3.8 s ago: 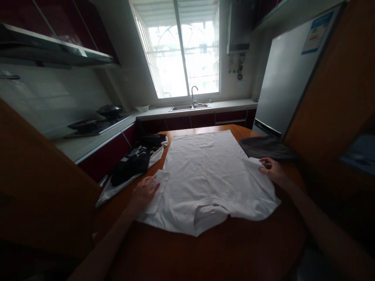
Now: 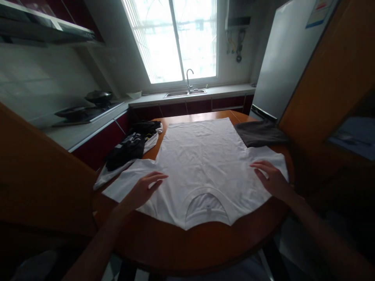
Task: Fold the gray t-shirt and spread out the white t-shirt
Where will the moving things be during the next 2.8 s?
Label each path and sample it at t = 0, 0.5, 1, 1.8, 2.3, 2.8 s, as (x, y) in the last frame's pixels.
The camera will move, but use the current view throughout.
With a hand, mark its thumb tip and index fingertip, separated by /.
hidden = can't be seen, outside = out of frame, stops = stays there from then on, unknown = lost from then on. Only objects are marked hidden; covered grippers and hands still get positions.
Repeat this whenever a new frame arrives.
left hand: (162, 182)/(168, 179) (150, 189)/(156, 179) (153, 177)/(155, 170) (158, 181)/(160, 176) (158, 182)/(160, 178) (165, 174)/(168, 166)
right hand: (257, 170)/(250, 168) (270, 169)/(273, 160) (276, 156)/(279, 157) (283, 149)/(280, 140) (290, 156)/(288, 158) (275, 153)/(269, 151)

